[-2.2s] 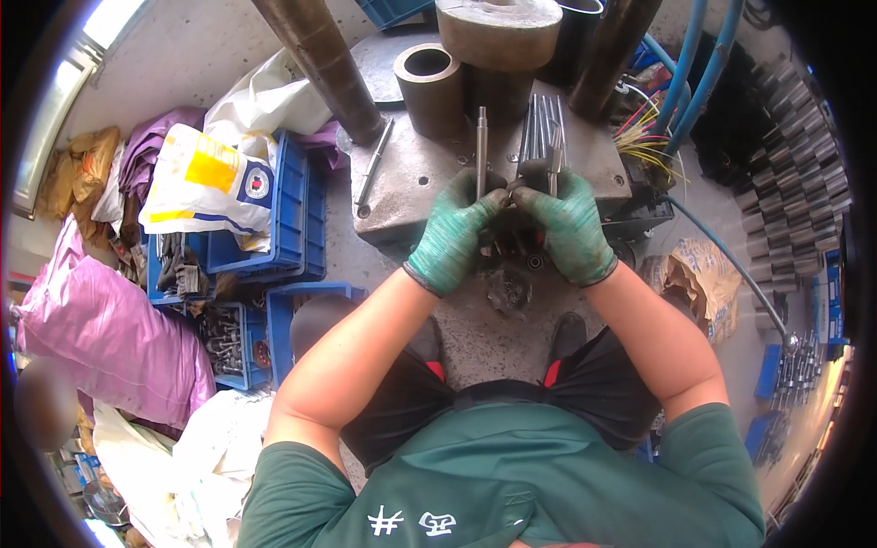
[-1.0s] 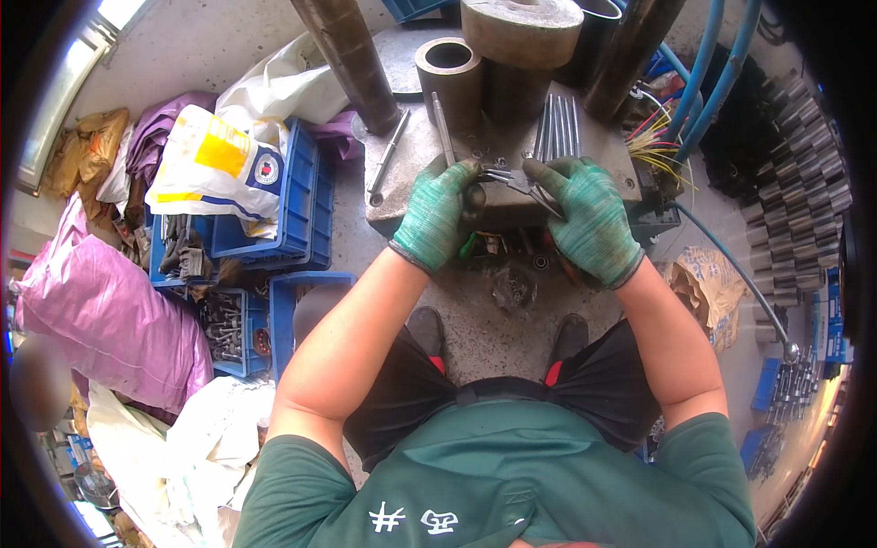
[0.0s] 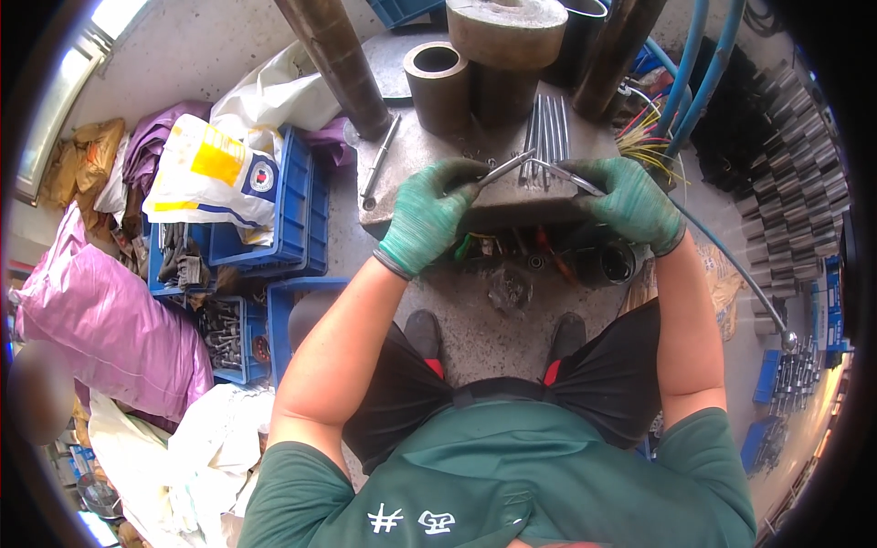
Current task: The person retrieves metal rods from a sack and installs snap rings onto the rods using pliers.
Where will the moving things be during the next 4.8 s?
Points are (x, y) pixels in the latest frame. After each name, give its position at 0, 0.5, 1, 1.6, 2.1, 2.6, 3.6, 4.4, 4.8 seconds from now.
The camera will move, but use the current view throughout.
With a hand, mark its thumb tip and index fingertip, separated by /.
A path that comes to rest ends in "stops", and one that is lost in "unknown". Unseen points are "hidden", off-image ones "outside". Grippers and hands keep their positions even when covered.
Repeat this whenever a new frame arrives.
metal snap ring pliers: (567, 177) (542, 207) (543, 206) (547, 208) (581, 168) (572, 140) (523, 190) (578, 189) (561, 177)
steel rod: (497, 173) (511, 189) (506, 189) (501, 196) (451, 153) (398, 139) (387, 157) stops
steel rod: hidden hidden hidden hidden hidden hidden (465, 160) (490, 157) (470, 139)
left hand: (470, 188)/(482, 168) (497, 193)/(505, 180) (493, 186)/(501, 187) (492, 184)/(506, 191) (457, 177)/(463, 162) (395, 168)/(407, 151) (486, 167)/(494, 162) (479, 171)/(478, 151) (473, 160)/(463, 145)
right hand: (584, 202)/(565, 166) (570, 232)/(544, 193) (570, 231)/(541, 193) (569, 225)/(542, 185) (582, 191)/(575, 156) (575, 153)/(581, 135) (512, 209)/(518, 144) (574, 158)/(560, 166) (567, 177)/(543, 174)

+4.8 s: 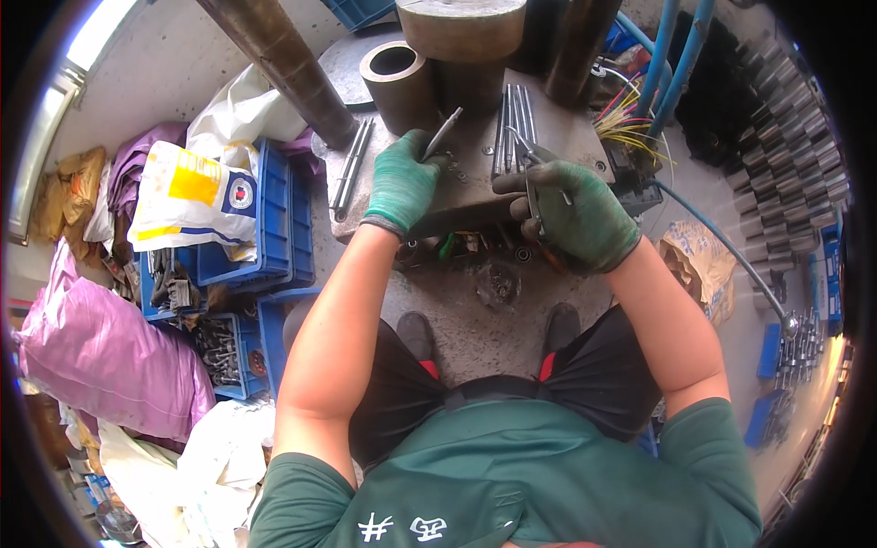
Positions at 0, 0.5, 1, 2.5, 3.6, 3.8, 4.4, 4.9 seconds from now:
metal snap ring pliers: (532, 171) (503, 177) (498, 198) (514, 158) (514, 197) (507, 200) (487, 206) (482, 212)
steel rod: (438, 138) (431, 133) (423, 137) (429, 150) (483, 172) (477, 171) (452, 152) (405, 135)
left hand: (442, 160)/(432, 144) (434, 155)/(427, 147) (429, 164)/(427, 158) (422, 167)/(434, 156) (443, 186)/(468, 167) (440, 190)/(465, 166) (417, 171)/(447, 147) (396, 171)/(413, 133)
right hand: (538, 171)/(513, 169) (509, 206)/(495, 174) (497, 201)/(484, 198) (530, 180)/(511, 142) (534, 227)/(505, 195) (527, 230)/(500, 198) (503, 241)/(471, 213) (502, 219)/(491, 198)

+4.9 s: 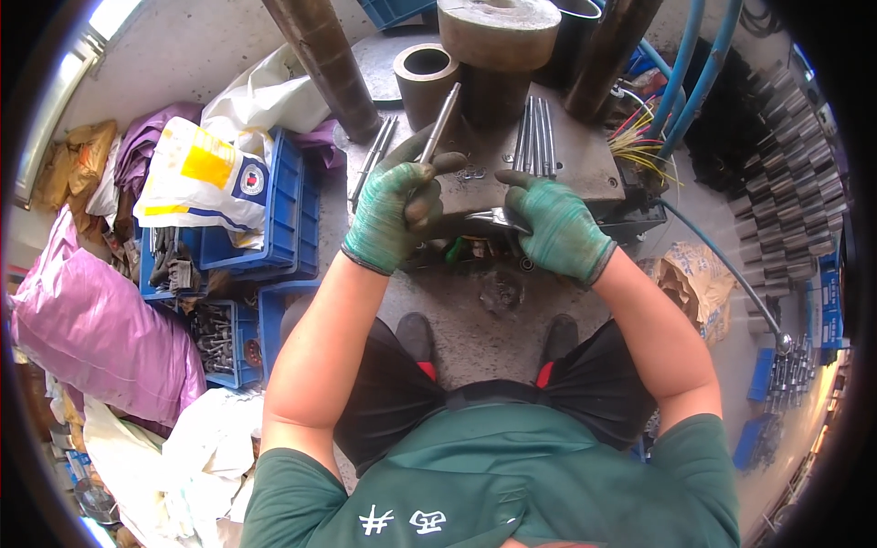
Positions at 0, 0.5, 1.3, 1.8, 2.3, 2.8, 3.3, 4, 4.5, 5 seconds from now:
metal snap ring pliers: (500, 216) (491, 211) (505, 219) (486, 217) (496, 195) (508, 182) (498, 186) (554, 168) (559, 178) (534, 204)
steel rod: (436, 134) (395, 148) (473, 160) (453, 134) (450, 131) (429, 138) (423, 138) (477, 157) (484, 172) (482, 188)
left hand: (425, 167)/(442, 134) (409, 147)/(417, 138) (457, 175)/(456, 162) (448, 158)/(440, 145) (456, 156)/(457, 155) (447, 167)/(450, 168) (444, 167)/(439, 167) (451, 180)/(459, 155) (453, 190)/(471, 169) (467, 184)/(482, 176)
right hand: (519, 225)/(510, 204) (520, 217)/(509, 196) (525, 230)/(514, 204) (504, 230)/(499, 207) (499, 218)/(492, 193) (536, 214)/(514, 163) (537, 210)/(503, 168) (562, 189)/(548, 149) (574, 199)/(552, 162) (548, 227)/(527, 188)

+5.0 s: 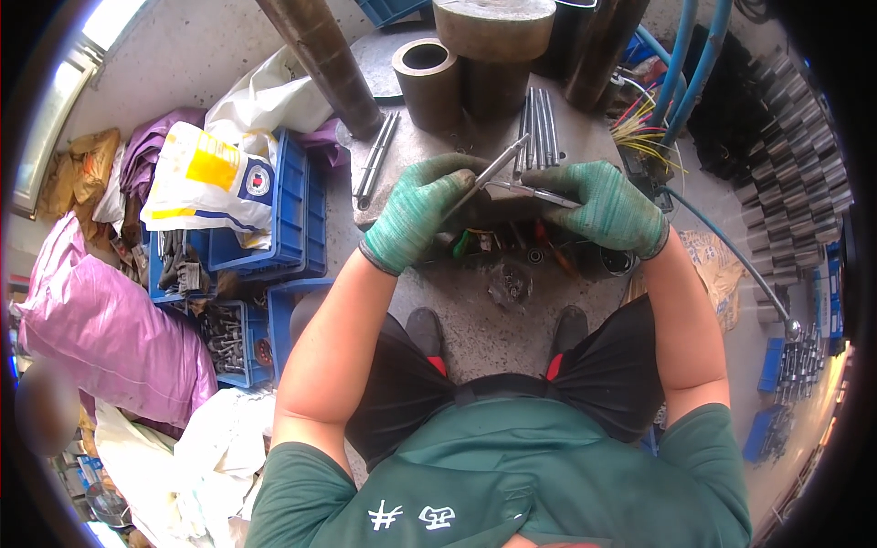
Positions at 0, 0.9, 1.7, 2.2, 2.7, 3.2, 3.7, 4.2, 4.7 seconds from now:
metal snap ring pliers: (537, 193) (538, 195) (534, 203) (587, 129) (574, 122) (563, 131) (582, 116) (521, 166) (609, 148)
steel rod: (484, 178) (487, 179) (483, 179) (395, 138) (394, 132) (391, 145) (387, 158) stops
steel rod: hidden hidden hidden hidden hidden hidden (574, 113) (489, 176) (496, 158)
left hand: (468, 175)/(484, 168) (472, 174)/(490, 173) (466, 171)/(483, 170) (396, 161)/(398, 124) (396, 155)/(396, 146) (417, 146)/(412, 129) (439, 149)/(436, 128) (487, 161)/(497, 159) (485, 166)/(484, 155)
right hand: (551, 216)/(529, 178) (553, 210)/(530, 175) (553, 230)/(520, 190) (578, 166)/(573, 131) (568, 143)/(577, 118) (565, 143)/(570, 119) (577, 135)/(587, 91) (511, 199)/(520, 140) (588, 134)/(582, 130)

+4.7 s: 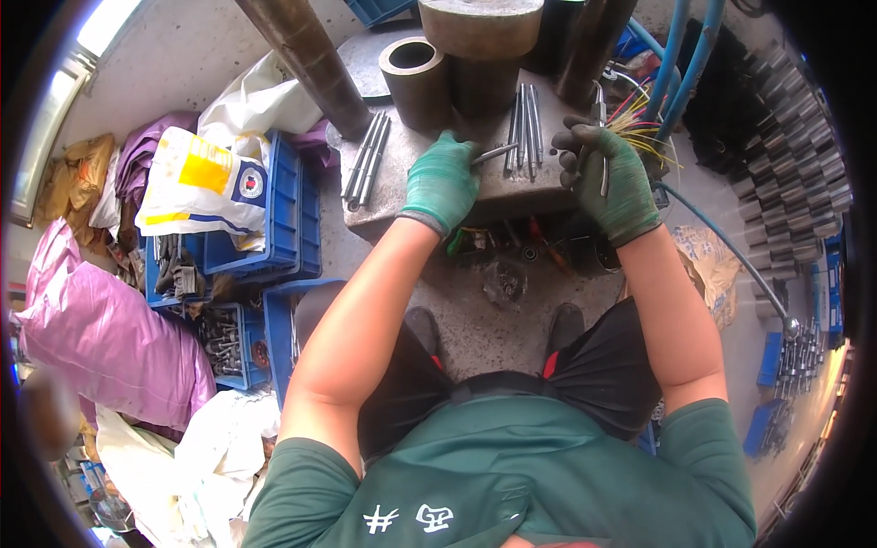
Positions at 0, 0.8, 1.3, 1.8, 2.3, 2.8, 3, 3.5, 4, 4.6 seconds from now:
metal snap ring pliers: (600, 144) (558, 144) (523, 157) (508, 171) (503, 170) (504, 168) (503, 170) (529, 155) (529, 186) (533, 185)
steel rod: (486, 156) (442, 127) (428, 127) (426, 159) (433, 161) (430, 157) (432, 157) (460, 144) (482, 172) (486, 168)
left hand: (476, 165)/(475, 153) (446, 144)/(437, 134) (441, 143)/(438, 141) (444, 148)/(443, 148) (452, 150)/(447, 149) (451, 149)/(444, 147) (450, 151)/(450, 148) (450, 164)/(458, 154) (467, 186)/(470, 166) (460, 179)/(477, 159)
right hand: (579, 130)/(572, 127) (549, 163)/(533, 156) (539, 193)/(528, 134) (538, 195)/(511, 148) (535, 195)/(505, 149) (536, 191)/(505, 148) (539, 190)/(509, 150) (545, 181)/(530, 138) (548, 210)/(523, 166) (554, 215)/(525, 178)

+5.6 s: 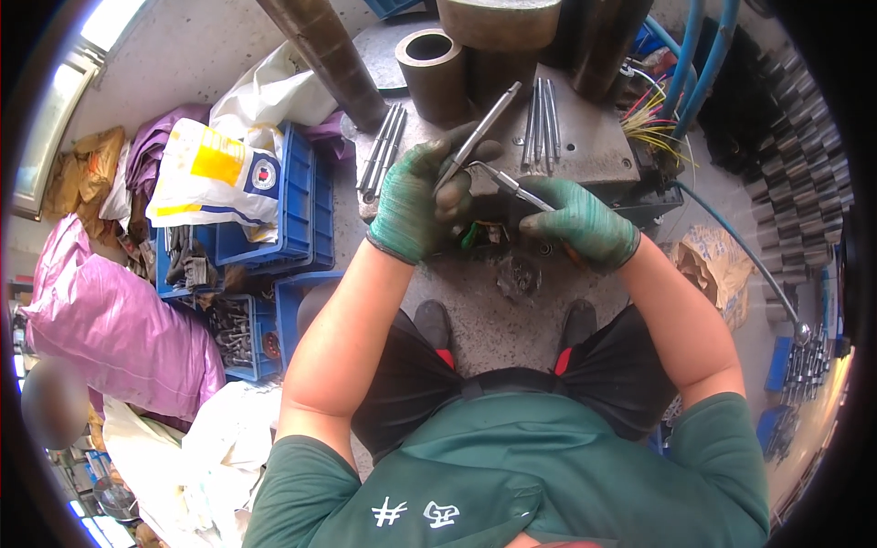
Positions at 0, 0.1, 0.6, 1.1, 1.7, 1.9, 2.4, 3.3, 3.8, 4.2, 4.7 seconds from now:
metal snap ring pliers: (514, 188) (523, 192) (487, 202) (496, 194) (536, 155) (536, 144) (511, 143) (528, 160) (527, 167) (524, 170) (566, 143)
steel rod: (477, 136) (459, 131) (407, 115) (403, 128) (458, 132) (495, 138) (441, 128) (443, 133) (455, 133) (457, 133) (488, 140)
left hand: (442, 142)/(480, 126) (435, 141)/(466, 119) (425, 143)/(427, 104) (419, 131)/(419, 113) (468, 153)/(474, 141) (494, 165)/(493, 150) (461, 150)/(466, 144) (469, 156)/(468, 147) (476, 162)/(479, 154) (475, 162)/(476, 152) (465, 162)/(473, 148)
right hand: (527, 229)/(504, 201) (530, 223)/(515, 191) (507, 216)/(502, 186) (513, 205)/(510, 185) (518, 171)/(525, 164) (512, 174)/(519, 163) (514, 156)/(514, 145) (566, 184)/(532, 137) (567, 186)/(529, 148) (565, 186)/(527, 151) (575, 164)/(563, 124)

